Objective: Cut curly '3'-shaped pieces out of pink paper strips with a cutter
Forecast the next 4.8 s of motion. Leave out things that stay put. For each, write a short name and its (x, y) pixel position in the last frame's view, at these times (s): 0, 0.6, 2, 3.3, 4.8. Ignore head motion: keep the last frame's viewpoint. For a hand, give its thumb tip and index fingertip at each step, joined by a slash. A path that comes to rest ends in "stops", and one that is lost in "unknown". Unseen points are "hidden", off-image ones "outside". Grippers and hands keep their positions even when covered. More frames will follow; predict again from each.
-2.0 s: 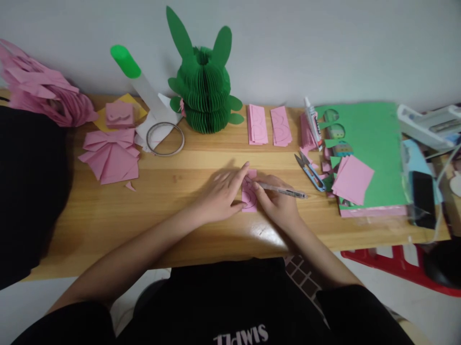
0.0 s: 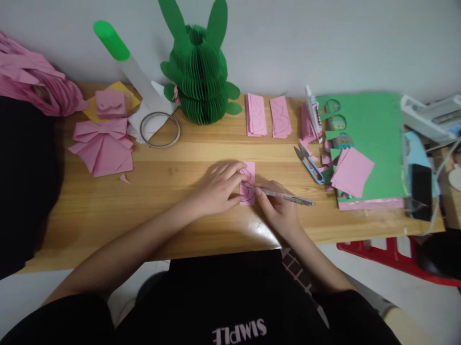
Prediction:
clear pen: (279, 196) (276, 194) (284, 199) (288, 205) (283, 207)
pink 3-shaped paper template: (246, 185) (246, 185) (246, 185) (246, 185) (222, 189)
left hand: (240, 194)/(246, 183) (242, 194)/(246, 182) (243, 197)/(246, 181) (242, 195)/(246, 180) (214, 199)/(221, 193)
right hand: (256, 190)/(251, 189) (250, 190)/(241, 187) (256, 195)/(251, 198) (270, 192)/(265, 179) (289, 181)/(276, 171)

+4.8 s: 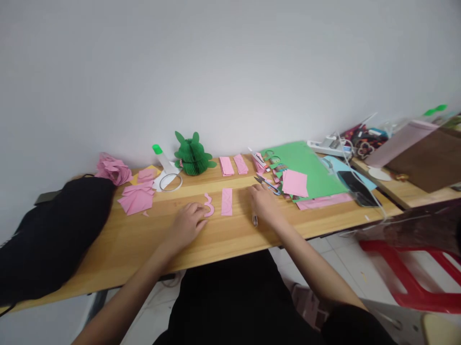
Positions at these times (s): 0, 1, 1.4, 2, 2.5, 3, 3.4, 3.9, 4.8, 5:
folded pink paper strip with traced outline: (227, 202) (237, 167) (236, 157) stops
pink square paper sheet: (295, 183) (295, 183) (295, 183) (296, 185) (295, 183) (290, 179) (199, 185) (213, 185) (214, 181) (208, 157)
left hand: (206, 217)/(211, 214) (218, 214)/(218, 204) (215, 209)/(217, 204) (210, 203)/(214, 203) (209, 202)/(213, 202) (210, 202)/(213, 203) (201, 184)/(213, 194) (213, 180)/(216, 184) (214, 177)/(213, 181) (214, 161)/(209, 162)
right hand: (254, 194)/(247, 192) (241, 161)/(244, 163) (240, 152)/(241, 151) (289, 196)/(288, 180) (295, 183)/(298, 188) (288, 180)/(292, 185) (196, 212)/(197, 207) (217, 177)/(218, 182) (217, 170)/(219, 184) (212, 150)/(221, 168)

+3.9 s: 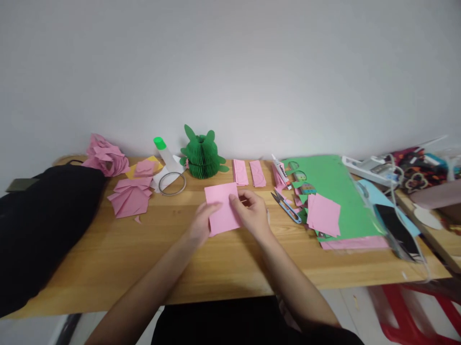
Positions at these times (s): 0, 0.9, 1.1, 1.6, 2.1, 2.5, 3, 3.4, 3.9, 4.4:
pink square paper sheet: (223, 208) (226, 208) (228, 192) (227, 200) (237, 234) (233, 235) (230, 233) (229, 232) (229, 235) (233, 240)
left hand: (223, 199)/(226, 200) (226, 201)/(223, 199) (234, 194)/(225, 186) (238, 187)/(221, 170) (247, 212)/(246, 188) (234, 198)/(243, 200) (237, 198)/(244, 201) (238, 195)/(246, 197) (236, 197)/(245, 201) (237, 190)/(243, 196)
right hand: (229, 196)/(229, 201) (232, 191)/(231, 207) (235, 179)/(242, 204) (235, 194)/(222, 206) (253, 192)/(251, 196) (249, 195)/(249, 203) (249, 194)/(249, 206) stops

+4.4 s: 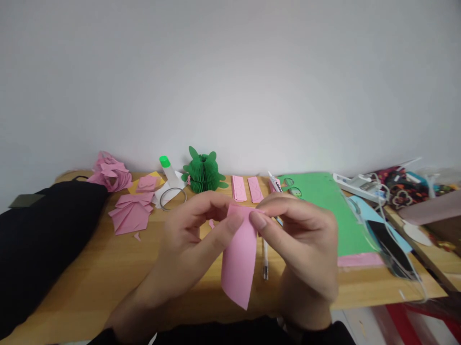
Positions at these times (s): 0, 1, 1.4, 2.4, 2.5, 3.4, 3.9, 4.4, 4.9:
pink square paper sheet: (239, 256) (239, 240) (229, 245) (224, 255) (225, 253) (227, 248) stops
left hand: (241, 211)/(246, 217) (250, 218)/(252, 222) (240, 214)/(238, 232) (242, 216)/(246, 227) (242, 212)/(245, 227) (242, 210)/(237, 220) (241, 209)/(237, 219) (240, 208)/(238, 216) (231, 198)/(236, 205)
right hand: (250, 215)/(252, 227) (255, 216)/(255, 225) (253, 220)/(257, 232) (254, 225)/(259, 239) (254, 227)/(259, 242) (254, 225)/(259, 245) (254, 225)/(260, 244) (253, 223)/(261, 244) (255, 220)/(262, 238)

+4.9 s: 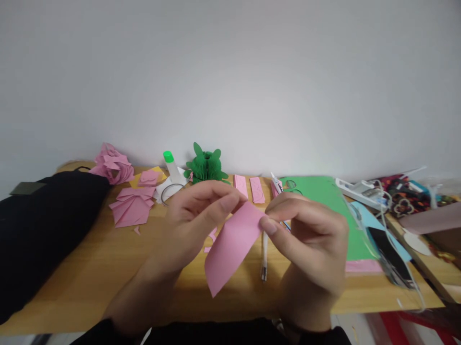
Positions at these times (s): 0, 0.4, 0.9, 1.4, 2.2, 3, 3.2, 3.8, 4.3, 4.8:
pink square paper sheet: (233, 246) (240, 231) (248, 220) (245, 230) (235, 238) (266, 208) (268, 206) (260, 197) stops
left hand: (239, 197)/(243, 204) (252, 216)/(248, 229) (246, 207)/(241, 222) (251, 210)/(251, 222) (253, 209)/(254, 218) (255, 211)/(246, 226) (251, 208)/(244, 221) (250, 199)/(241, 212) (250, 197)/(240, 211) (257, 201)/(240, 213)
right hand: (261, 220)/(269, 238) (270, 212)/(274, 228) (281, 204)/(285, 221) (276, 209)/(280, 225) (256, 224)/(263, 243) (300, 192)/(302, 208) (302, 190)/(305, 205) (291, 184)/(295, 198) stops

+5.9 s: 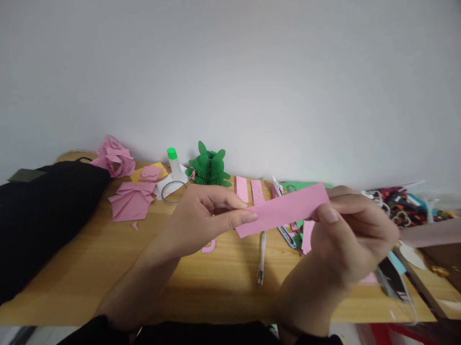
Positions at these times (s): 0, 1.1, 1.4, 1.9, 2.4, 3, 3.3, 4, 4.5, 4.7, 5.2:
pink square paper sheet: (282, 210) (271, 212) (290, 202) (294, 203) (271, 203) (257, 219) (256, 221) (254, 215) (255, 217) (255, 220) (273, 217)
left hand: (257, 213)/(248, 223) (261, 205)/(261, 216) (249, 203)/(252, 208) (253, 200)/(243, 210) (252, 199)/(251, 205) (247, 209)/(251, 224) (244, 212)/(251, 225) (233, 205)/(236, 216) (238, 209)/(242, 218) (240, 210)/(245, 222) (227, 192)/(231, 191)
right hand: (320, 204)/(319, 213) (303, 203)/(304, 215) (325, 200)/(328, 210) (334, 200)/(338, 209) (305, 197)/(303, 211) (261, 213)/(261, 221) (263, 213)/(261, 221) (291, 211)/(293, 220) (269, 210)/(271, 221) (270, 212)/(272, 226) (301, 212)/(305, 220)

